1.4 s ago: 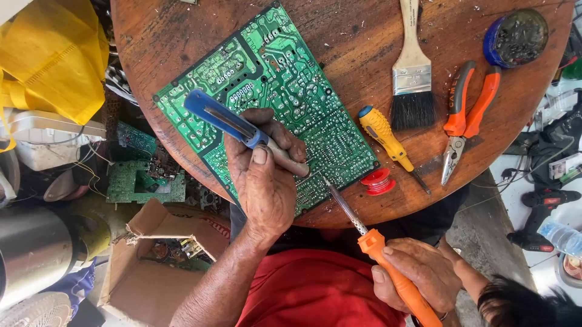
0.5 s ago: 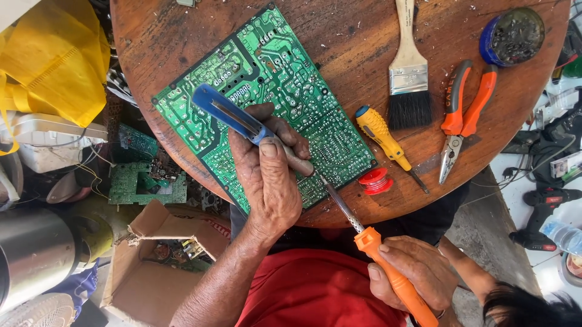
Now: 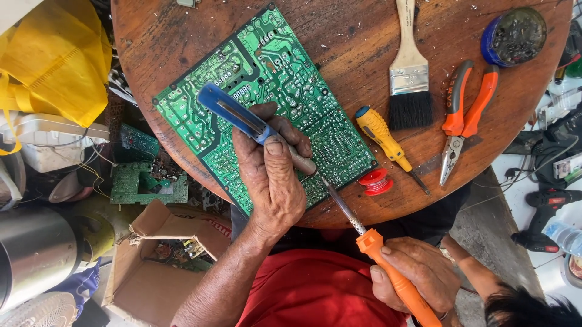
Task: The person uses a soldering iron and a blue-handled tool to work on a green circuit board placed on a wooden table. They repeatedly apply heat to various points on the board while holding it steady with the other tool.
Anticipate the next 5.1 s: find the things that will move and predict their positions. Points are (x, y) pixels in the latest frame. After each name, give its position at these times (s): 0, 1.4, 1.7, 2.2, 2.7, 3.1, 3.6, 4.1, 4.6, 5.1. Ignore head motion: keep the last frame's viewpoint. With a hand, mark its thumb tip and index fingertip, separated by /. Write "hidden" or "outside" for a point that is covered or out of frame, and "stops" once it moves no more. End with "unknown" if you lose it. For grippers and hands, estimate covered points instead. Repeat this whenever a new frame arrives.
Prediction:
blue and silver desoldering pump: (261, 132) (291, 155) (283, 147) (210, 201) (222, 186) (228, 142) (244, 131) (253, 129) (259, 130) (276, 137)
left hand: (272, 142)/(274, 110) (305, 164)/(307, 142) (294, 162)/(304, 130) (128, 209)/(244, 205) (222, 188)/(217, 164) (250, 146)/(233, 130) (251, 146)/(264, 114) (263, 139)/(272, 116) (270, 137)/(277, 115) (290, 146)/(294, 125)
right hand: (377, 264)/(388, 253) (376, 261)/(384, 249) (371, 264)/(381, 251) (367, 261)/(380, 248) (369, 263)/(379, 246) (371, 263)/(382, 248) stops

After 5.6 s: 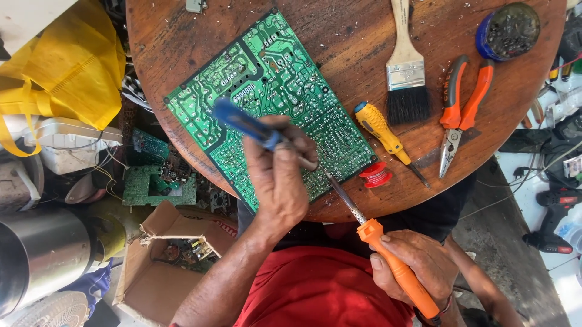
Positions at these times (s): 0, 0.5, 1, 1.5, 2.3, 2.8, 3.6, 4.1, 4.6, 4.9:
blue and silver desoldering pump: (267, 136) (185, 171) (189, 167) (214, 154) (227, 149) (245, 161) (250, 147) (273, 150) (287, 150) (288, 149)
orange soldering iron: (377, 241) (384, 247) (381, 245) (379, 245) (371, 245) (373, 251) stops
left hand: (283, 145)/(286, 124) (110, 205)/(217, 183) (188, 168)/(192, 150) (222, 160)/(225, 135) (240, 156)/(252, 134) (257, 172)/(271, 145) (264, 158)/(266, 126) (288, 166)/(292, 134) (301, 166)/(305, 136) (300, 159)/(307, 143)
right hand: (376, 251)/(384, 240) (383, 257)/(392, 245) (380, 255)/(391, 244) (377, 257)/(388, 245) (364, 255)/(375, 242) (369, 256)/(376, 250) (365, 263)/(373, 249) (370, 258)/(378, 249) stops

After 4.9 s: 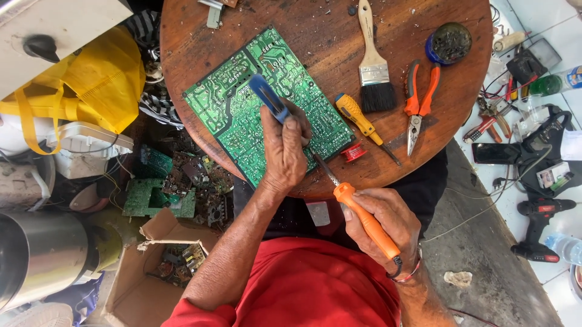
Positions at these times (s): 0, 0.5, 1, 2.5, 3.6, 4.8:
blue and silver desoldering pump: (280, 112) (191, 145) (187, 139) (227, 128) (235, 123) (238, 118)
orange soldering iron: (352, 201) (360, 212) (355, 210) (363, 190) (353, 202) (350, 203)
left hand: (290, 118)/(296, 109) (133, 159)/(218, 150) (129, 137)/(195, 133) (230, 129)/(219, 106) (239, 123)/(242, 110) (240, 116)/(249, 104)
right hand: (349, 209)/(355, 199) (357, 220)/(365, 210) (352, 219)/(359, 208) (365, 196)/(369, 189) (351, 207)/(356, 199) (347, 212)/(354, 202)

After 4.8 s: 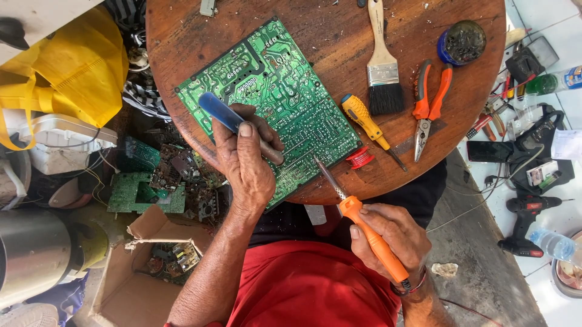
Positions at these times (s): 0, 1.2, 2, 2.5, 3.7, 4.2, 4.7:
blue and silver desoldering pump: (240, 127) (283, 109) (280, 115) (217, 153) (74, 171) (172, 128) (184, 150)
orange soldering iron: (357, 215) (359, 216) (361, 218) (461, 183) (499, 165) (441, 201) (393, 229)
left hand: (243, 126)/(252, 110) (294, 113)/(290, 89) (291, 116)/(287, 98) (165, 153)/(239, 158) (84, 171)/(67, 127) (119, 121)/(198, 134) (213, 146)/(207, 141)
right hand: (353, 225)/(362, 215) (356, 223)/(363, 214) (356, 227)/(365, 216) (462, 190)/(474, 179) (498, 171)/(510, 164) (442, 212)/(455, 201) (390, 239)/(403, 228)

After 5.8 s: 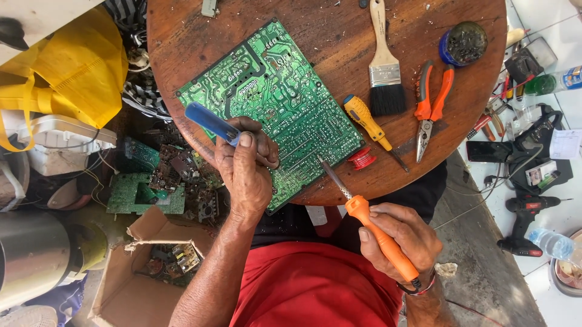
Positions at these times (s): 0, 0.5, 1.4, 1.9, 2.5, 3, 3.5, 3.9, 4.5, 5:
left hand: (246, 137)/(248, 126) (248, 135)/(256, 126) (249, 135)/(256, 124) (249, 135)/(258, 125) (250, 135)/(258, 125) (251, 134)/(259, 124) (251, 133)/(259, 124) (248, 131)/(254, 119) (250, 131)/(256, 117) (251, 131)/(259, 119)

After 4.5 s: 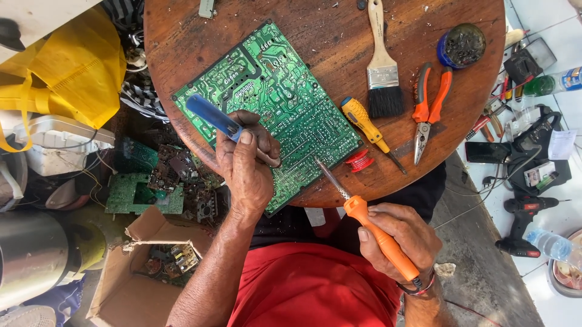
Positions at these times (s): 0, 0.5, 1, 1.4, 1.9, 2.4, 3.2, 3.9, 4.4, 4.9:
blue and silver desoldering pump: (234, 130) (234, 131) (234, 129) (235, 126) (257, 117) (285, 115) (244, 134) (222, 161) (236, 141) (252, 135)
orange soldering iron: (364, 216) (361, 217) (361, 217) (363, 217) (362, 215) (364, 217) (376, 223) (369, 228) (360, 222) (358, 219)
left hand: (246, 134)/(253, 119) (247, 134)/(256, 121) (243, 135)/(250, 115) (247, 131)/(251, 114) (269, 122)/(273, 106) (303, 118)/(298, 102) (226, 134)/(260, 131) (193, 152)/(241, 157) (228, 150)/(230, 118) (261, 141)/(263, 123)
right hand: (363, 225)/(371, 219) (361, 226)/(369, 218) (362, 226)/(371, 219) (363, 224)/(370, 219) (360, 225)/(370, 217) (363, 227)/(372, 217) (374, 233)/(384, 224) (367, 239)/(376, 228) (360, 234)/(369, 223) (358, 230)/(366, 221)

